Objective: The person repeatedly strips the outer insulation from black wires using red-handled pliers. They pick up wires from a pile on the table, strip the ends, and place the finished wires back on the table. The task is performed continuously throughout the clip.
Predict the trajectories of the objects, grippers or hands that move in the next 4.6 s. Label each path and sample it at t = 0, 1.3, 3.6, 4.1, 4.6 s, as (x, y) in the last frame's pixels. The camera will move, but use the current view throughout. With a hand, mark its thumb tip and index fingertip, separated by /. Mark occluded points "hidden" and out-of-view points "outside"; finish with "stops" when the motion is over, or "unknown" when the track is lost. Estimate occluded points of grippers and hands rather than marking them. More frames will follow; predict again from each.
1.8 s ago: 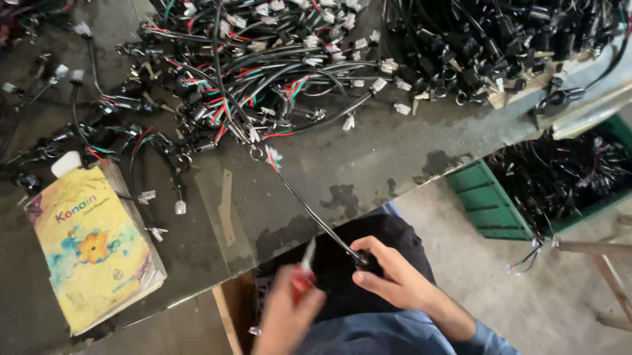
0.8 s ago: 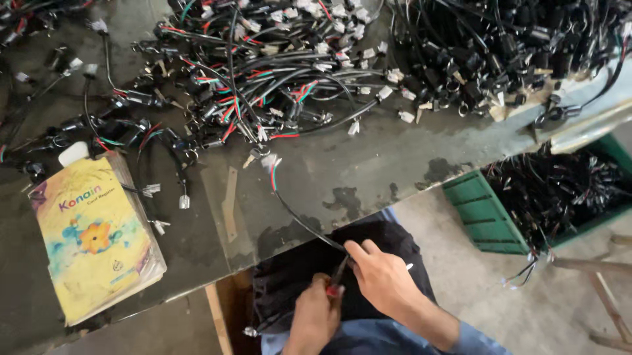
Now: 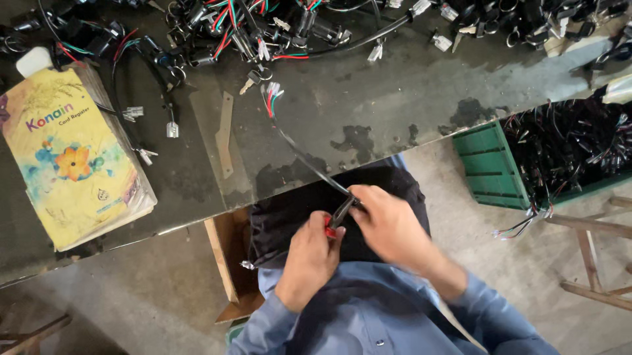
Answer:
red-handled pliers: (336, 220) (325, 196) (293, 105) (296, 112) (297, 109)
black wire with key switch: (316, 172) (562, 68) hidden hidden hidden
left hand: (343, 230)/(330, 221) (333, 203)/(316, 192) (309, 126)/(280, 104) stops
right hand: (353, 212)/(349, 192) (504, 119)/(523, 103) outside outside outside

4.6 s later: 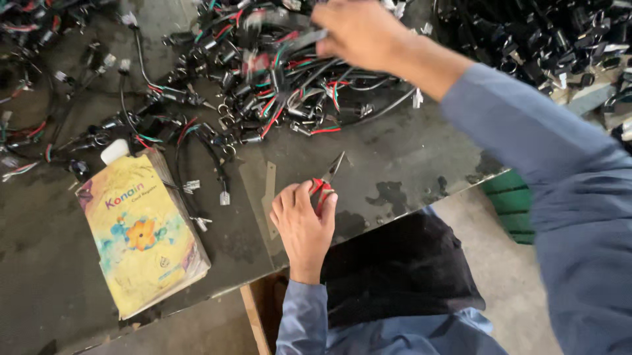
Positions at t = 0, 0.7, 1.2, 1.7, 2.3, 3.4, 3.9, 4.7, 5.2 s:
red-handled pliers: (324, 184) (325, 184) (348, 241) (344, 179) (358, 200) (344, 191) stops
bunch of black wires with key switches: (284, 44) (272, 57) (344, 172) (334, 113) (317, 96) (354, 119) hidden hidden hidden
black wire with key switch: hidden hidden hidden hidden hidden hidden (377, 234) (333, 263) (338, 254)
left hand: (334, 196)/(310, 182) (334, 196)/(310, 181) (349, 245)/(337, 228) (344, 189)/(333, 178) (359, 213)/(342, 192) (336, 138)/(328, 123) (358, 272)/(364, 265) (335, 289)/(352, 296) (362, 281)/(351, 263)
right hand: (327, 61)/(324, 26) (308, 43)/(302, 20) (387, 211)/(365, 162) (372, 134)/(362, 105) (337, 108)/(336, 85) (359, 280)/(362, 259) (426, 254)/(411, 246) (371, 324)/(371, 313) (377, 300)/(375, 283)

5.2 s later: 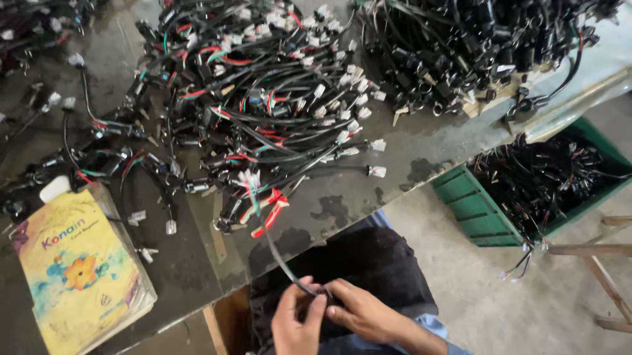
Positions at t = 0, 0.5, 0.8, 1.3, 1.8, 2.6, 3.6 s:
red-handled pliers: (275, 203) (275, 203) (275, 203) (275, 203) (275, 203) (275, 203) (319, 285)
black wire with key switch: (287, 270) (288, 264) (286, 263) (291, 276) (282, 280) (324, 240) (302, 235)
left hand: (315, 295)/(304, 278) (319, 294)/(310, 277) (321, 294)/(307, 274) (328, 302)/(317, 284) (334, 305)/(335, 294) (304, 236)/(279, 210) (332, 305)/(324, 289)
right hand: (325, 309)/(325, 294) (329, 305)/(329, 314) (329, 304)/(330, 310) (334, 306)/(335, 293) (337, 314)/(340, 299) (347, 288)/(345, 268) (339, 280)/(332, 255)

